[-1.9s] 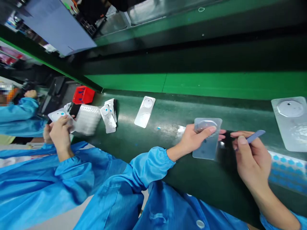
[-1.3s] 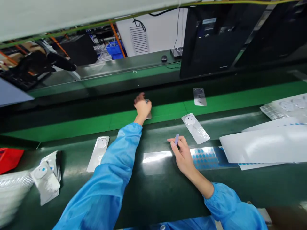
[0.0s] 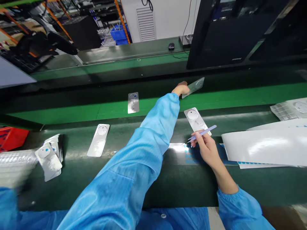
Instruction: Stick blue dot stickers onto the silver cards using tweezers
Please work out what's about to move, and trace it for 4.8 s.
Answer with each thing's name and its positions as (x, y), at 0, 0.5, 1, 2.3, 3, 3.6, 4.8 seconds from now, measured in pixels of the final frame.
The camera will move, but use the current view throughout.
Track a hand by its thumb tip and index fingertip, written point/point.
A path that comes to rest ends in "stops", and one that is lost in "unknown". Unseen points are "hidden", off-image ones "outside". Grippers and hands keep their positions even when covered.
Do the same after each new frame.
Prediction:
purple tweezers: (201, 134) (199, 137) (200, 135) (184, 133) (184, 134) (183, 134) (183, 136)
silver card: (193, 88) (148, 115) (150, 150) (149, 149) (148, 149) (144, 146) (144, 148)
blue dot sticker: hidden hidden (168, 142) (149, 143) (149, 143) (151, 141) (148, 141)
left hand: (192, 91)/(190, 88) (165, 124)/(169, 114) (170, 152)/(174, 147) (171, 150)/(173, 149) (172, 150)/(173, 149) (168, 147)/(171, 136) (165, 143)/(171, 141)
right hand: (196, 132)/(192, 136) (190, 137)/(191, 141) (192, 135)/(192, 140) (174, 135)/(176, 141) (174, 135)/(176, 141) (175, 137)/(174, 134) (175, 139)/(173, 139)

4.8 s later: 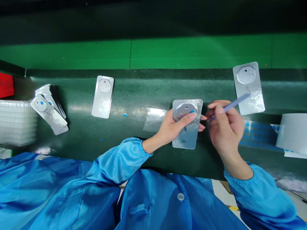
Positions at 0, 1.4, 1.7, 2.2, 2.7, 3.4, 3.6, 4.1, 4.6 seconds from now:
purple tweezers: (229, 107) (241, 128) (288, 121) outside (256, 116) (257, 117) (251, 108) (235, 107) (238, 106)
silver card: (187, 124) (185, 129) (185, 120) (187, 80) (191, 20) stops
silver card: (249, 88) (249, 88) (249, 88) (249, 88) (223, 104) (185, 126) (187, 131) stops
blue dot sticker: (192, 112) (180, 120) (201, 106) (184, 56) (171, 17) (171, 17) (171, 17) (171, 17) hidden
blue dot sticker: hidden hidden hidden hidden hidden (220, 127) (209, 121) (198, 122) (199, 122)
left hand: (200, 114)/(200, 111) (201, 122)/(198, 123) (199, 106)/(191, 101) unknown
right hand: (215, 109)/(206, 108) (215, 125)/(217, 124) (269, 115)/(264, 112) (303, 102)/(279, 105) (245, 115)/(237, 120) (243, 116)/(237, 122) (238, 108)/(231, 115) (221, 107)/(219, 115) (221, 106)/(218, 115)

